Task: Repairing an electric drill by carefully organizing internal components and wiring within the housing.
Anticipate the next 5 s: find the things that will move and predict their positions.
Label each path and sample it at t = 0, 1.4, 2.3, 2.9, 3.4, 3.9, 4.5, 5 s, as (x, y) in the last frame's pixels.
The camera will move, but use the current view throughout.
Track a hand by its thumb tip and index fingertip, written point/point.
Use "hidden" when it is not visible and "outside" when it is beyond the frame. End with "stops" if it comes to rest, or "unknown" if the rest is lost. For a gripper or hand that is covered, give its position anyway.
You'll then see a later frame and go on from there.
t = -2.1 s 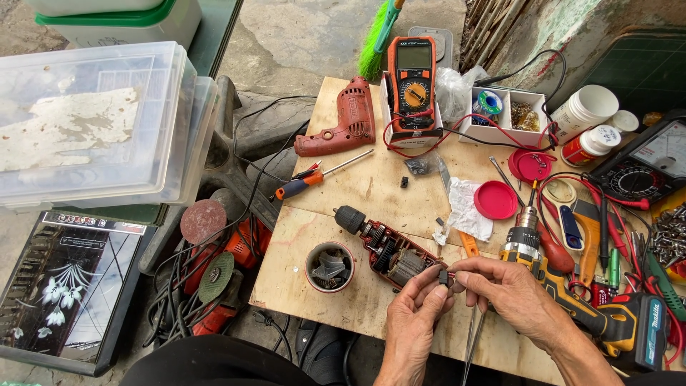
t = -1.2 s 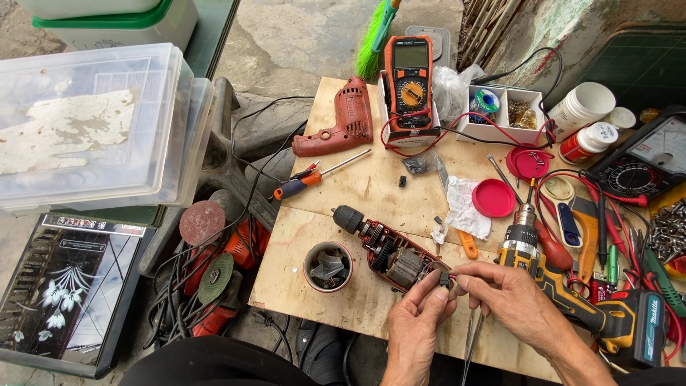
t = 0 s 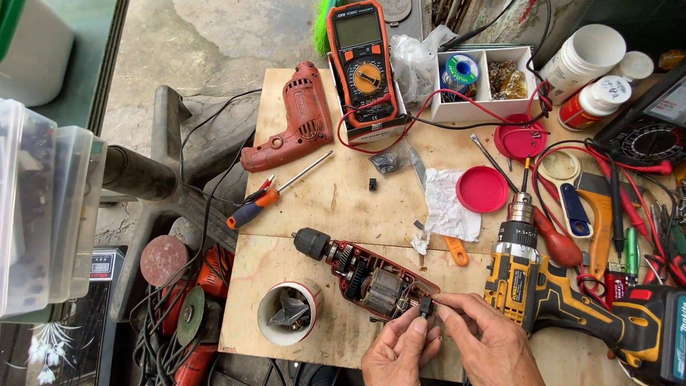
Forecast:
left hand: (421, 320)/(419, 308) (437, 325)/(415, 303) (439, 326)/(424, 295) (438, 338)/(422, 301) (437, 345)/(429, 306) (432, 339)/(426, 310) (437, 318)/(432, 294) (432, 302)/(433, 289)
right hand: (443, 314)/(432, 300) (447, 301)/(442, 296) (447, 292)/(428, 288) (442, 307)/(434, 298) (444, 305)/(444, 300) (440, 307)/(443, 302) (464, 303)/(449, 288) (458, 307)/(443, 294)

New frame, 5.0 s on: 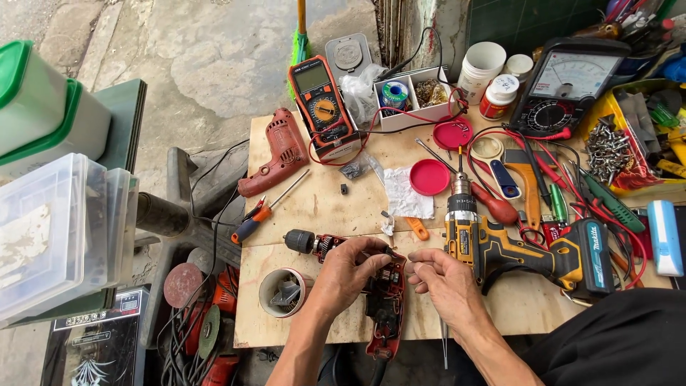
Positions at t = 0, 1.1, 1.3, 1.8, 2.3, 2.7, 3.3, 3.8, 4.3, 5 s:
small black carbon brush holder: (386, 253) hidden hidden hidden hidden hidden (372, 236) (367, 236) (366, 240) (371, 243)
opened red electric drill with exposed motor: (383, 281) (389, 282) (390, 282) (392, 277) (392, 273) (390, 271) (376, 270) (366, 273) (364, 277) (340, 281)
left hand: (388, 257)/(391, 250) (383, 268)/(382, 260) (384, 269)/(381, 264) (389, 264)/(385, 260) (395, 267)/(395, 254) (388, 253)/(387, 246) (372, 243)/(369, 238) (366, 242)/(366, 236) (365, 247)/(368, 241) (369, 251)/(371, 241)
right hand: (419, 267)/(408, 260) (411, 265)/(406, 252) (407, 266)/(399, 260) (408, 266)/(400, 261) (412, 268)/(403, 255) (416, 265)/(409, 254) (402, 267)/(393, 262) (401, 274)/(390, 258) (417, 261)/(410, 248) (400, 277)/(392, 263)

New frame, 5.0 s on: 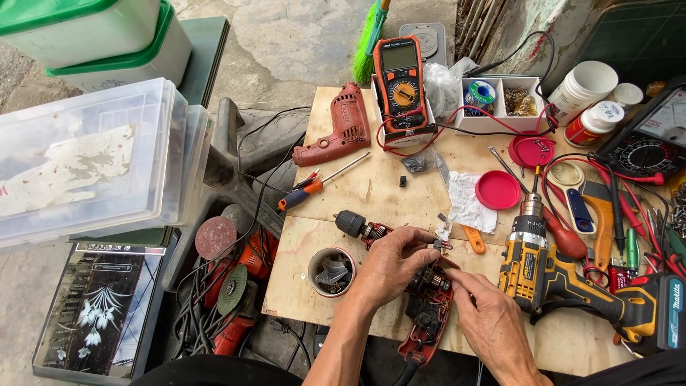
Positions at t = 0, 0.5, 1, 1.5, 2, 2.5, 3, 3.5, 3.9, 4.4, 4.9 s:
small black carbon brush holder: (437, 244) (446, 260) (447, 269) (446, 274) (448, 278) (450, 280) (449, 280) (456, 274) (451, 255) (451, 250) (449, 255)
opened red electric drill with exposed motor: (424, 280) (441, 261) stops
left hand: (436, 253)/(435, 243) (444, 266)/(443, 251) (440, 276)/(443, 258) (443, 281)/(444, 269) (444, 287)/(444, 272) (447, 290)/(448, 280) (447, 292)/(445, 279) (462, 286)/(457, 269) (459, 265)/(447, 256) (447, 253)/(437, 249) (442, 257)/(446, 251)
right hand: (455, 287)/(445, 269) (457, 264)/(450, 255) (459, 267)/(454, 254) (458, 271)/(454, 260) (458, 274)/(454, 264) (457, 277)/(455, 265) (459, 276)/(450, 269) (470, 282)/(459, 264) (459, 275)/(446, 245) (451, 258)/(443, 247) (454, 267)/(450, 241)

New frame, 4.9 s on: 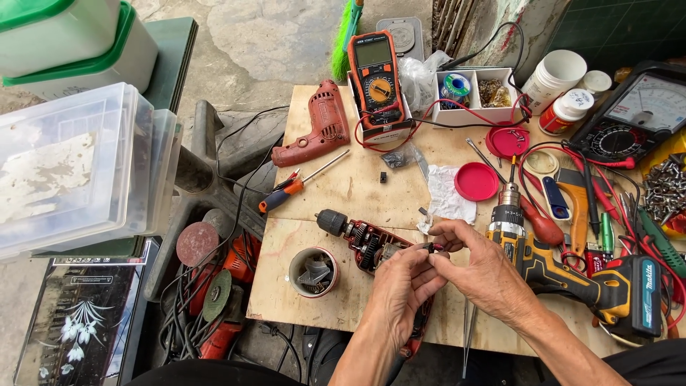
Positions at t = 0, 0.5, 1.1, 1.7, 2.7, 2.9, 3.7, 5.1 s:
opened red electric drill with exposed motor: (390, 257) (390, 257) (378, 254) (368, 256) (367, 255) (365, 255) (360, 250) (361, 244)
left hand: (423, 251)/(428, 245) (421, 255)/(427, 244) (419, 271)/(415, 253) (394, 273)/(396, 265) (406, 278)/(399, 269) (408, 277)/(400, 269) stops
right hand: (436, 260)/(431, 234) (433, 263)/(427, 236) (430, 266)/(425, 241) (424, 267)/(418, 247) (425, 270)/(423, 264) (426, 269)/(421, 251) (440, 253)/(418, 249) (422, 272)/(414, 240)

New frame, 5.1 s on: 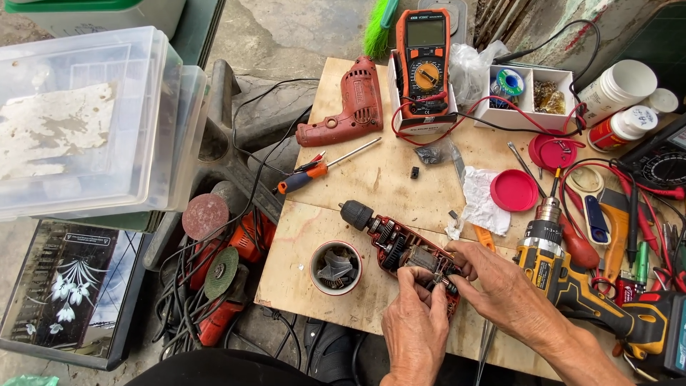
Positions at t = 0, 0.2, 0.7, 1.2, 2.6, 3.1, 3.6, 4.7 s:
opened red electric drill with exposed motor: (421, 261) (423, 260) (423, 261) (422, 260) (424, 262) (427, 263) (444, 278) (441, 279)
left hand: (441, 287)/(427, 280) (440, 287)/(428, 280) (441, 287)/(428, 279) (440, 287)/(426, 280) (444, 284)/(425, 281) (452, 292)/(432, 270) (446, 287)/(447, 257) (445, 287)/(446, 258)
right hand: (450, 282)/(446, 247) (450, 282)/(443, 252) (452, 278)/(442, 250) (452, 275)/(440, 256) (460, 281)/(459, 263) (460, 282)/(460, 267) (468, 276)/(459, 268) (470, 277)/(461, 267)

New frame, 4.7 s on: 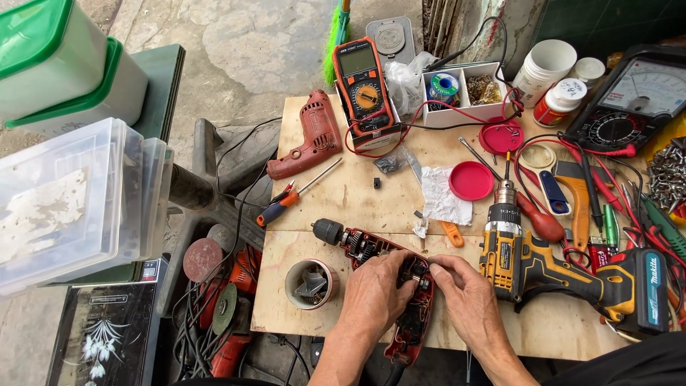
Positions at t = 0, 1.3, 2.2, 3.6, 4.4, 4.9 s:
opened red electric drill with exposed motor: (409, 277) (401, 275) (393, 269) (391, 272) stops
left hand: (412, 283)/(410, 256) (400, 290)/(392, 252) (387, 272)/(355, 271) (364, 254)/(361, 262) (360, 258)/(362, 266) (359, 257)/(358, 267)
right hand: (434, 269)/(428, 262) (422, 272)/(426, 259) (421, 273)/(422, 259) (418, 289)/(423, 256) (428, 286)/(425, 253) (431, 288)/(425, 254)

